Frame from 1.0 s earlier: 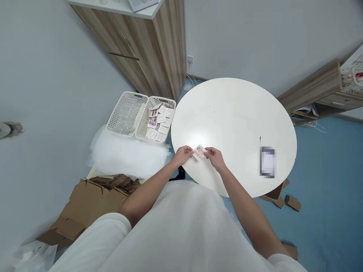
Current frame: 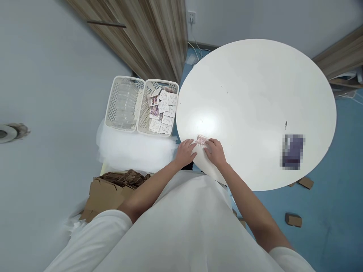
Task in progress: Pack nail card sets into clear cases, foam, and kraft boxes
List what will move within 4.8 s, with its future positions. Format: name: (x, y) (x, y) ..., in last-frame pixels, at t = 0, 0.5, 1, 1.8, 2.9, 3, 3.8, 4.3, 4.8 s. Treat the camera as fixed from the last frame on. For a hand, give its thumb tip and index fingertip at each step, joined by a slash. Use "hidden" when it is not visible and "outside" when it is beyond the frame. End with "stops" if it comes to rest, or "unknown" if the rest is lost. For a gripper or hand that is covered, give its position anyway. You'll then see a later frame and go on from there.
pink press-on nail card: (201, 141) (196, 136) (189, 126) stops
left hand: (196, 153)/(197, 144) (193, 151)/(194, 140) (187, 143)/(187, 131) (186, 147)/(186, 135) (164, 178)/(162, 165) (155, 179)/(153, 167) (118, 144)/(116, 136) (120, 123)/(117, 121) (112, 127)/(109, 121)
right hand: (206, 149)/(204, 142) (194, 151)/(196, 143) (189, 143)/(190, 134) (192, 147)/(194, 136) (183, 171)/(178, 162) (173, 169)/(168, 160) (134, 139)/(132, 133) (125, 130)/(126, 126) (121, 131)/(120, 127)

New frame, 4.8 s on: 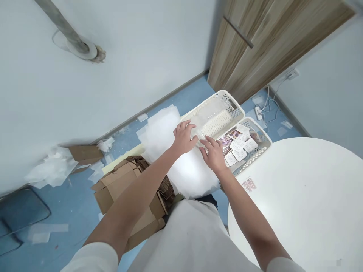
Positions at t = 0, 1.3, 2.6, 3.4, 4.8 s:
clear hinged plastic case: (197, 136) outside outside outside outside
left hand: (195, 137)/(196, 129) outside outside outside outside
right hand: (202, 148)/(200, 142) outside outside outside outside

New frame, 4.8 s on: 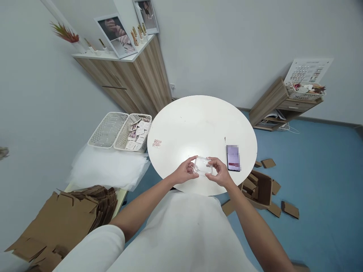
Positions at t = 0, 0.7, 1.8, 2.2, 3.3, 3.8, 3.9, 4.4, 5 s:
clear hinged plastic case: (202, 165) (199, 167) (197, 165) (196, 167) (196, 158) stops
left hand: (199, 177)/(198, 157) (193, 173)/(193, 167) (191, 173)/(190, 169) (190, 174)/(190, 170) (191, 171)/(191, 165) (188, 174)/(188, 166) (186, 175)/(186, 167) (158, 162)/(159, 158) (153, 148)/(155, 139)
right hand: (206, 175)/(209, 165) (211, 156)/(206, 161) (203, 174)/(203, 168) (201, 175)/(201, 169) (199, 173)/(201, 166) (199, 174)/(202, 167) (200, 175)/(202, 168) (180, 176)/(180, 173) (160, 152)/(164, 144)

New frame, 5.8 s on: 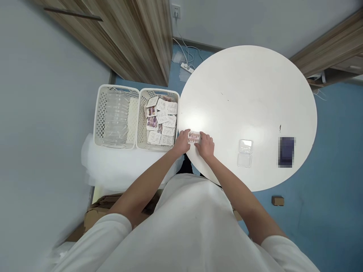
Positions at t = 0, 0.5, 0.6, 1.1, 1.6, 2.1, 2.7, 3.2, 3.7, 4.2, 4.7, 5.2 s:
pink press-on nail card: (194, 138) (202, 143) (208, 146) (231, 164) (247, 171) (247, 164) (244, 160) (244, 160) (244, 160) (243, 161) (245, 173) (245, 189)
clear hinged plastic case: (245, 153) (245, 153) (245, 153) (245, 153) (245, 153) (245, 153) (245, 153) (246, 154) (246, 154) (245, 156) (247, 168) (248, 182)
left hand: (188, 145)/(190, 131) (197, 149)/(198, 134) (201, 152)/(203, 137) (225, 171)/(228, 156) (241, 179)/(242, 165) (241, 170)/(243, 157) (237, 166)/(240, 154) (237, 166)/(241, 154) (238, 167)/(240, 153) (239, 165)/(232, 156) (242, 170)/(233, 165) (241, 187)/(235, 178)
right hand: (197, 144)/(200, 133) (205, 151)/(210, 137) (210, 154)/(216, 140) (236, 172)/(240, 157) (250, 177)/(251, 164) (250, 169)/(250, 157) (247, 166)/(246, 155) (247, 167)/(247, 155) (247, 167)/(247, 155) (252, 170)/(248, 156) (255, 182)/(251, 166) (255, 192)/(253, 177)

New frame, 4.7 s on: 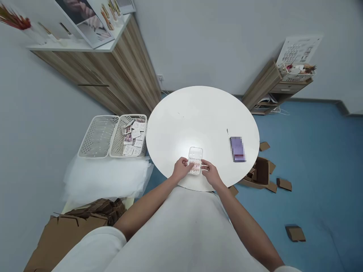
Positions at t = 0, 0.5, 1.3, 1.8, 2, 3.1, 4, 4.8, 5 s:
pink press-on nail card: (195, 166) (187, 173) (191, 177) (191, 177) (193, 175) (211, 162) (182, 151) (158, 146) (156, 145)
clear hinged plastic case: (195, 161) (187, 167) (192, 173) (190, 177) (192, 175) (212, 162) (181, 151) (157, 146) (156, 145)
left hand: (193, 164)/(188, 163) (181, 172)/(181, 168) (184, 176)/(185, 173) (183, 175)/(185, 172) (185, 174)/(187, 171) (210, 167)/(207, 164) (179, 157)/(175, 149) (155, 154)/(151, 149) (155, 152)/(152, 148)
right hand: (204, 173)/(201, 161) (196, 176)/(196, 166) (199, 173)/(200, 165) (203, 175)/(200, 169) (203, 179)/(201, 172) (219, 165)/(219, 160) (186, 156)/(189, 148) (159, 152)/(166, 144) (157, 149)/(163, 144)

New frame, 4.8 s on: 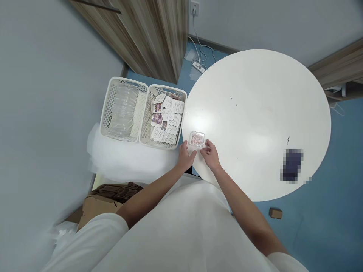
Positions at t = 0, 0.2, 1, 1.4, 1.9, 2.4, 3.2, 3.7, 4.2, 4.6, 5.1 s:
pink press-on nail card: (197, 140) (196, 138) (195, 132) stops
clear hinged plastic case: (197, 140) (196, 138) (195, 131) stops
left hand: (195, 151)/(188, 141) (195, 148)/(189, 139) (194, 144)/(188, 134) (196, 151)/(188, 139) (201, 167)/(198, 159) (204, 201)/(200, 189) (153, 231)/(151, 217) (138, 207)/(139, 194) (142, 165)/(141, 160) (139, 161)/(143, 161) (138, 166)/(141, 164)
right hand: (201, 150)/(207, 139) (199, 148)/(203, 138) (196, 143)/(202, 132) (201, 152)/(207, 141) (220, 177)/(218, 167) (223, 196)/(219, 185) (173, 216)/(172, 203) (154, 187)/(154, 176) (151, 164)/(145, 153) (149, 171)/(139, 165) (142, 163)/(139, 161)

